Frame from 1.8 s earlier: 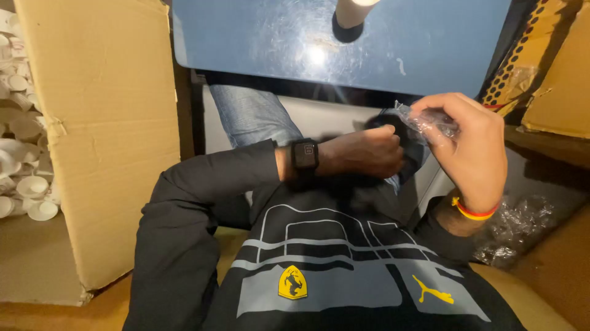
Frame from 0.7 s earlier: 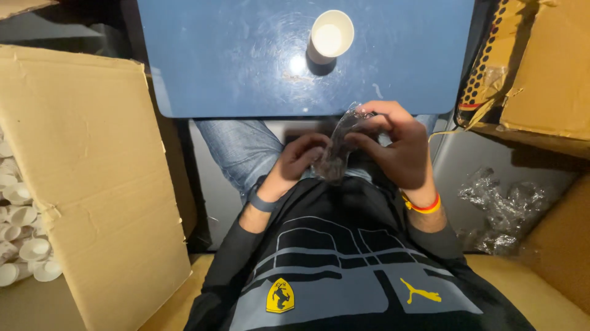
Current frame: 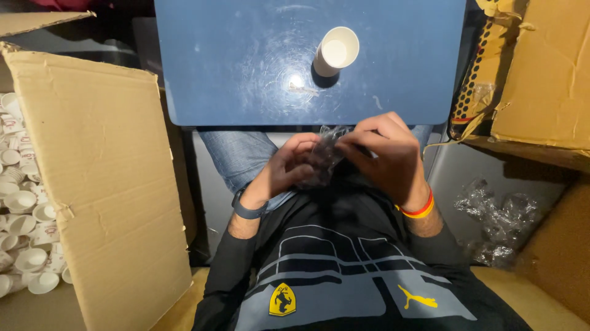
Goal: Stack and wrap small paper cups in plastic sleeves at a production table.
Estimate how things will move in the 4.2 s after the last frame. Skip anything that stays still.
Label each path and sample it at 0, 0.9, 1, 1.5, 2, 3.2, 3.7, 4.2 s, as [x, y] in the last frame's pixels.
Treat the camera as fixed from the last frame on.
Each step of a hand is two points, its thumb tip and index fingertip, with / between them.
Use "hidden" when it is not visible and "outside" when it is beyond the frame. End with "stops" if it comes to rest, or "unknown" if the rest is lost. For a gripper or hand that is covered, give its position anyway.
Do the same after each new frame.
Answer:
clear printed plastic sleeve: [324, 154] [316, 158] [312, 150] [307, 138] [318, 138] [324, 156] [327, 157] [325, 174]
tall stack of white paper cups: [334, 53] [334, 53] [334, 53] [330, 61] [399, 127] [339, 163] [334, 173] [332, 186]
left hand: [313, 165]/[319, 142] [330, 168]/[328, 147] [327, 163]/[321, 139] [328, 151]/[311, 119] [345, 147]/[322, 113] [356, 163]/[342, 109] [357, 161]/[347, 109] [328, 186]/[328, 91]
right hand: [340, 145]/[348, 138] [327, 176]/[320, 149] [343, 128]/[361, 89] [322, 79]/[352, 16] [368, 143]/[457, 62] [358, 180]/[354, 135] [343, 192]/[345, 152] [342, 191]/[339, 166]

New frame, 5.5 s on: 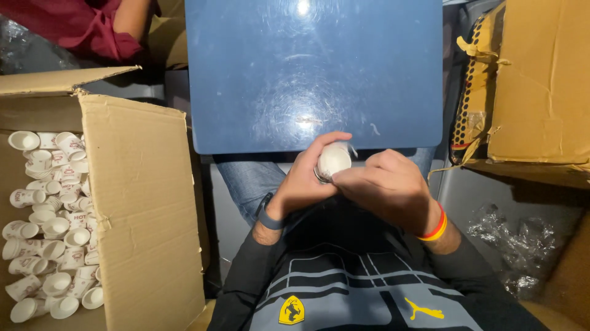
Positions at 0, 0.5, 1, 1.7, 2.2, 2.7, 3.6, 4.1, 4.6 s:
clear printed plastic sleeve: [334, 163] [331, 165] [328, 175] [342, 155] [344, 161] [352, 154] [353, 152] [359, 137] [375, 80]
tall stack of white paper cups: [334, 162] [330, 165] [328, 171] [339, 155] [342, 164] [351, 156] [351, 150] [355, 128] [370, 78]
left hand: [341, 181]/[348, 136] [343, 178]/[339, 152] [328, 176]/[334, 142] [329, 150]/[334, 145] [332, 150]/[340, 148] [331, 143]/[340, 140] [347, 153]/[353, 144] [344, 164]/[343, 153] [348, 102]/[349, 86]
right hand: [344, 184]/[341, 176] [344, 176]/[348, 169] [344, 186]/[347, 173] [354, 161]/[361, 152] [344, 178]/[355, 166] [359, 167]/[372, 157] [373, 152]/[373, 142] [397, 168]/[396, 153] [416, 92]/[443, 73]

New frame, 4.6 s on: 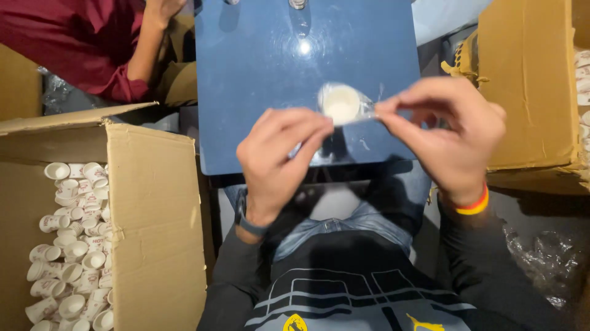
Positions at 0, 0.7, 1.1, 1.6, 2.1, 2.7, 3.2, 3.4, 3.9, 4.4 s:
clear printed plastic sleeve: [345, 104] [340, 175] [414, 174] [338, 153] [351, 150] [330, 117] [318, 117] [317, 121] [306, 124] [306, 124]
tall stack of white paper cups: [340, 103] [339, 180] [414, 174] [338, 156] [351, 151] [330, 117] [318, 117] [317, 121] [306, 124] [306, 124]
left hand: [325, 124]/[323, 110] [322, 119]/[323, 115] [329, 142]/[326, 135] [316, 98]/[322, 94] [320, 110]/[323, 107] [311, 94]/[311, 85] [322, 133]/[313, 112] [323, 135]/[315, 117] [315, 139]/[303, 120] [315, 142]/[308, 126]
right hand: [382, 111]/[399, 94] [368, 118]/[389, 104] [376, 143]/[408, 144] [357, 104]/[379, 93] [370, 102]/[392, 96] [324, 132]/[333, 97] [320, 137]/[320, 113] [318, 144]/[318, 119] [312, 143]/[314, 126] [310, 143]/[316, 115]

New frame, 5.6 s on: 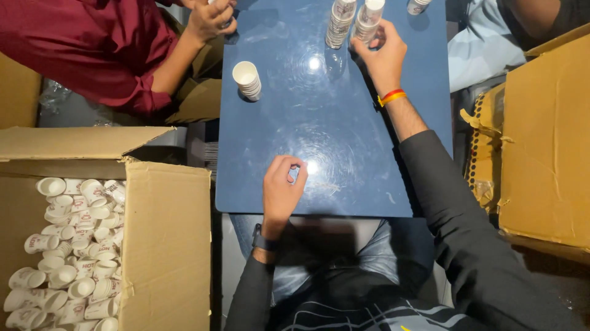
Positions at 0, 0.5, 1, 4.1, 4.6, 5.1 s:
clear printed plastic sleeve: [368, 22] [358, 33] stops
tall stack of white paper cups: [368, 22] [358, 33] stops
left hand: [304, 166]/[301, 164] [309, 169]/[306, 168] [321, 178]/[317, 178] [330, 166]/[328, 163] [331, 184]/[331, 161] [326, 186]/[325, 163]
right hand: [353, 40]/[371, 22] [351, 91]/[385, 50] [555, 280]/[558, 280] unknown

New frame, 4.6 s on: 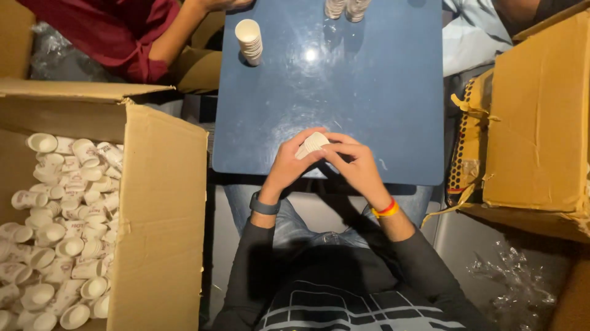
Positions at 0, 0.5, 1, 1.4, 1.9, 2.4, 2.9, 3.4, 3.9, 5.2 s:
white paper cup: hidden hidden hidden hidden [316, 142] [341, 115] [341, 115] hidden hidden hidden
white paper cup: hidden hidden hidden hidden hidden hidden hidden [315, 141] [343, 114] hidden
left hand: [323, 151]/[323, 130] [317, 153]/[317, 131] [317, 153]/[316, 131] [316, 152]/[315, 130] [318, 152]/[316, 130] [317, 153]/[318, 128] [318, 154]/[315, 126] [317, 153]/[309, 132] [315, 150]/[308, 124] [311, 151]/[307, 122]
right hand: [324, 152]/[320, 146] [326, 153]/[322, 145] [334, 145]/[331, 137] [353, 127]/[351, 117] [330, 152]/[327, 143] [333, 147]/[334, 128] [355, 120]/[356, 111] [331, 151]/[328, 143] [343, 137]/[344, 116] [337, 146]/[335, 126]

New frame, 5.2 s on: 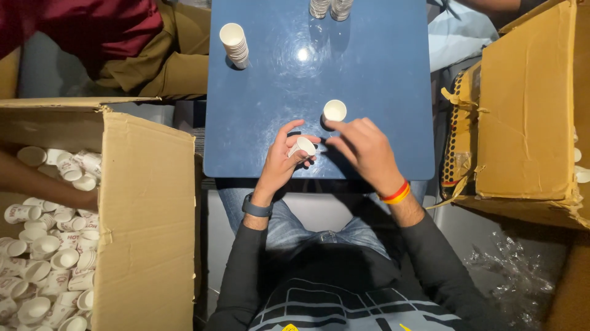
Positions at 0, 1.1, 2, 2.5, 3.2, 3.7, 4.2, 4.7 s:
short stack of white paper cups: hidden hidden hidden hidden [395, 133] [327, 154] [340, 160] [326, 162]
left hand: [306, 150]/[303, 122] [303, 142]/[313, 130] [312, 127]/[318, 130] [311, 130]/[319, 134] [330, 150]/[335, 139] [328, 172]/[335, 141] [331, 179]/[343, 146] [330, 170]/[338, 151]

